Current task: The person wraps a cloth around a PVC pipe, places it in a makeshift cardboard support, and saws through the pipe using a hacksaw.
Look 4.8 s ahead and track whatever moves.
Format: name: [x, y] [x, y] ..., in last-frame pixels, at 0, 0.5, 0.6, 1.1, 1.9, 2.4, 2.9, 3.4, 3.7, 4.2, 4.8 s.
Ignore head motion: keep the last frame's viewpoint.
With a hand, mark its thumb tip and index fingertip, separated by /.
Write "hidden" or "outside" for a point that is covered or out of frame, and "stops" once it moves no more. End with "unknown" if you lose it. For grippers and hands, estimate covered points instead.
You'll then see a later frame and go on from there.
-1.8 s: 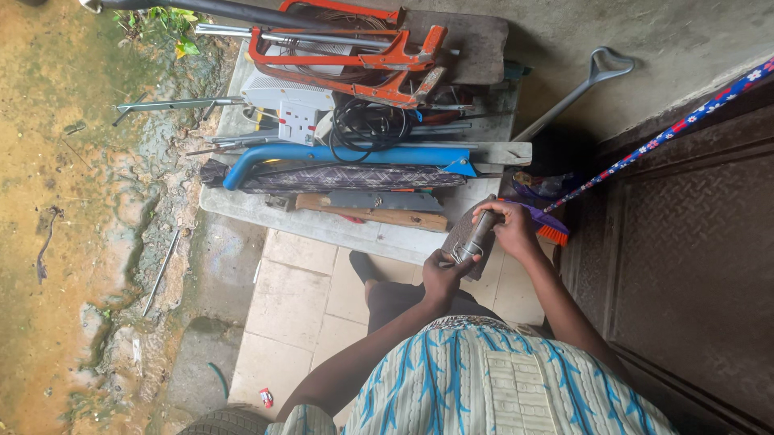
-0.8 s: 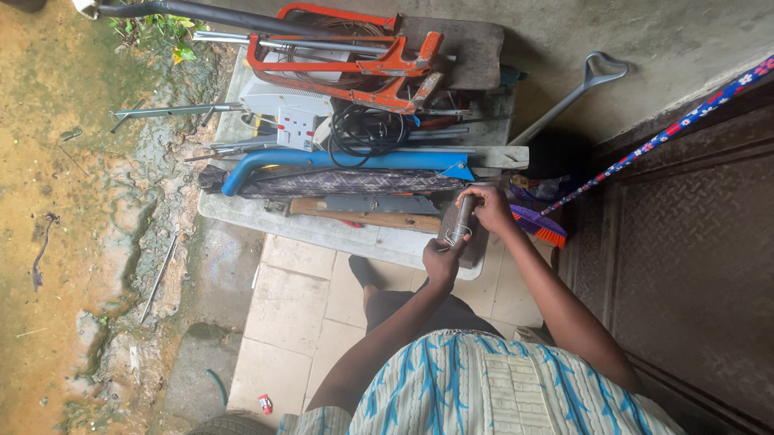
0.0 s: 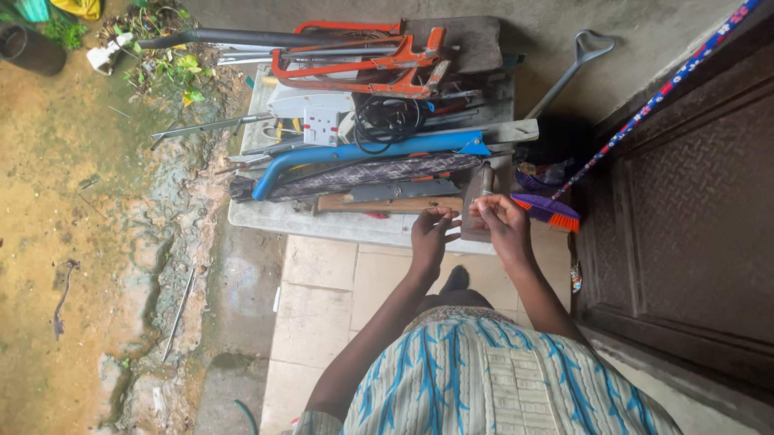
left hand: [449, 216]/[448, 214] [413, 257]/[423, 261] [417, 270]/[426, 275] [478, 348]/[485, 333] outside outside outside outside outside outside outside
right hand: [482, 204]/[477, 205] [491, 271]/[482, 272] [491, 287]/[483, 288] [537, 382]/[526, 377] outside outside outside outside outside outside outside

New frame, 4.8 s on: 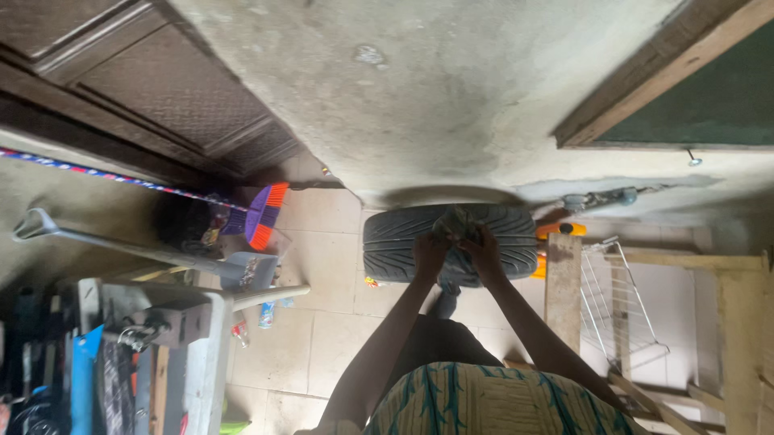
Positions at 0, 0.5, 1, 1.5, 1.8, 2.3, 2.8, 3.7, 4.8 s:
blue-grey patterned cloth: [456, 232] [446, 300] [490, 379] outside outside outside outside outside outside
left hand: [453, 238]/[444, 239] [430, 305]/[424, 297] [504, 408]/[507, 388] outside outside outside outside outside outside
right hand: [460, 240]/[465, 227] [453, 319]/[457, 308] outside/[531, 431] outside outside outside outside outside outside

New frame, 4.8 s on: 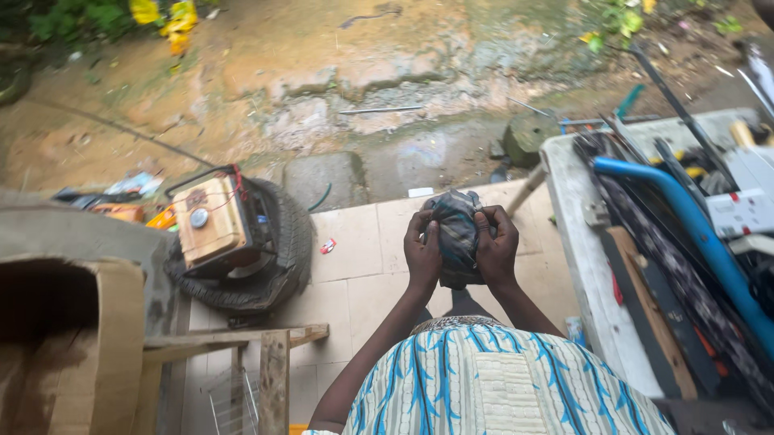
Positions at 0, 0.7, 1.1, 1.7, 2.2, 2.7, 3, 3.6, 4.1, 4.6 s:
blue-grey patterned cloth: [457, 236] [613, 244] [683, 252] [711, 207] [705, 193] outside outside outside outside outside
left hand: [434, 222]/[437, 215] [596, 212]/[601, 212] [686, 213]/[688, 219] [716, 166]/[721, 174] [683, 160]/[680, 159] outside/[771, 179] outside outside outside outside
right hand: [476, 214]/[475, 219] [664, 229]/[657, 240] [730, 244]/[737, 246] [674, 222]/[751, 206] [697, 188]/[730, 191] outside outside outside outside outside

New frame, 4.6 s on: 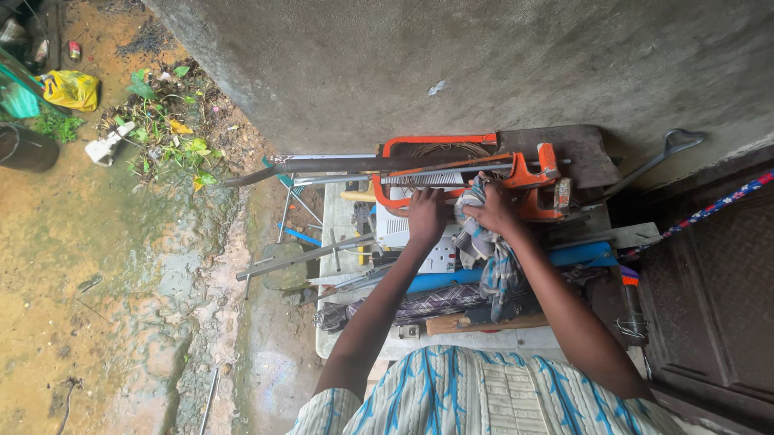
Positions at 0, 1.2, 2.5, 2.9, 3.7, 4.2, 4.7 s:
blue-grey patterned cloth: [486, 236] [497, 250] [465, 334] [441, 344] [449, 358] [519, 338] [563, 324]
bright orange hacksaw: [472, 187] [474, 202] [445, 187] [442, 200] [428, 214] [466, 216] [495, 215]
left hand: [443, 203]/[442, 191] [461, 218]/[457, 218] [443, 320]/[446, 311] [411, 360]/[419, 356] [417, 396]/[420, 380] [479, 361]/[474, 354] [516, 374]/[514, 349]
right hand: [465, 207]/[476, 182] [475, 226]/[491, 207] [441, 359]/[466, 300] [405, 352]/[448, 315] [423, 372]/[452, 337] [484, 358]/[503, 322] [537, 326]/[551, 295]

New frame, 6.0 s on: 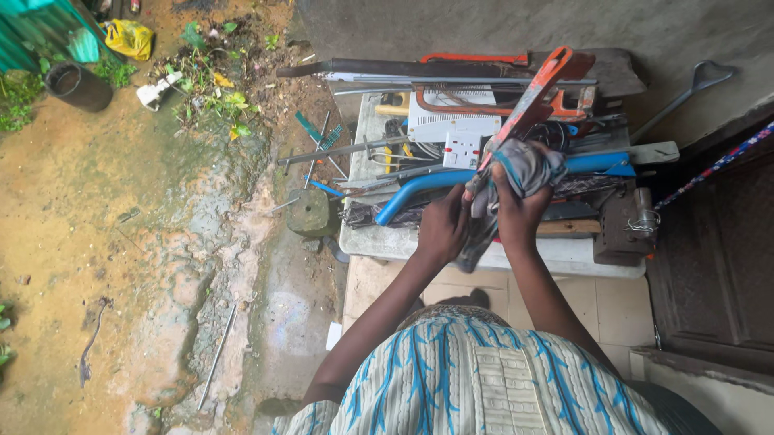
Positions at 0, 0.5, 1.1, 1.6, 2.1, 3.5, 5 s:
blue-grey patterned cloth: [522, 173] [552, 184] [585, 217] [645, 238] [562, 275] [574, 294] [592, 253]
bright orange hacksaw: [510, 130] [551, 135] [580, 177] [583, 241] [557, 226] [548, 257] [543, 230]
left hand: [470, 191]/[468, 195] [501, 199]/[493, 169] [534, 221]/[544, 190] [566, 255]/[558, 242] [532, 260]/[535, 248] [527, 284]/[532, 282] [520, 245]/[528, 259]
right hand: [495, 166]/[521, 147] [523, 185]/[549, 161] [566, 225]/[599, 197] [632, 244]/[654, 216] [558, 286]/[567, 257] [560, 296]/[576, 275] [563, 248]/[598, 235]

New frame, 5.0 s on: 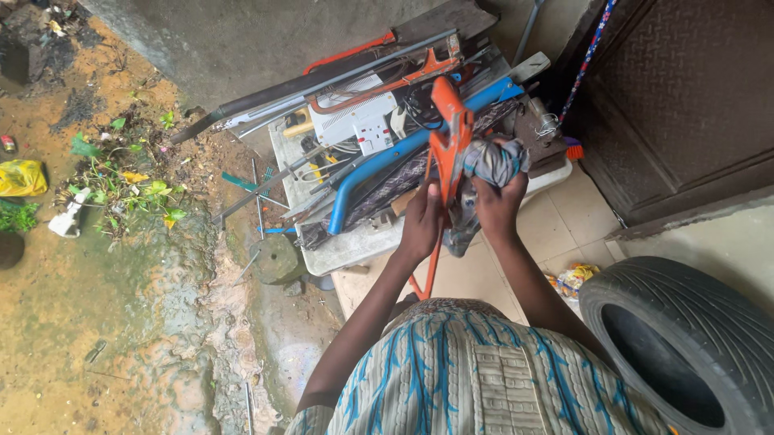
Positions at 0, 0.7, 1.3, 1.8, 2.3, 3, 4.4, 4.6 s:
blue-grey patterned cloth: [493, 163] [496, 213] [582, 202] [579, 249] [543, 243] [495, 244] [587, 308] [579, 298]
bright orange hacksaw: [446, 163] [465, 182] [530, 204] [528, 230] [491, 227] [452, 232] [543, 305] [535, 287]
left hand: [432, 185]/[449, 194] [445, 186]/[463, 209] [535, 226]/[539, 207] [540, 250]/[538, 241] [497, 245]/[504, 246] [458, 251]/[469, 251] [547, 281]/[565, 293] [558, 299]/[565, 292]
right hand: [470, 171]/[490, 146] [481, 209]/[489, 189] [563, 205]/[584, 179] [560, 256]/[571, 235] [529, 251]/[543, 233] [490, 258]/[507, 235] [556, 307]/[593, 288] [554, 304]/[586, 285]

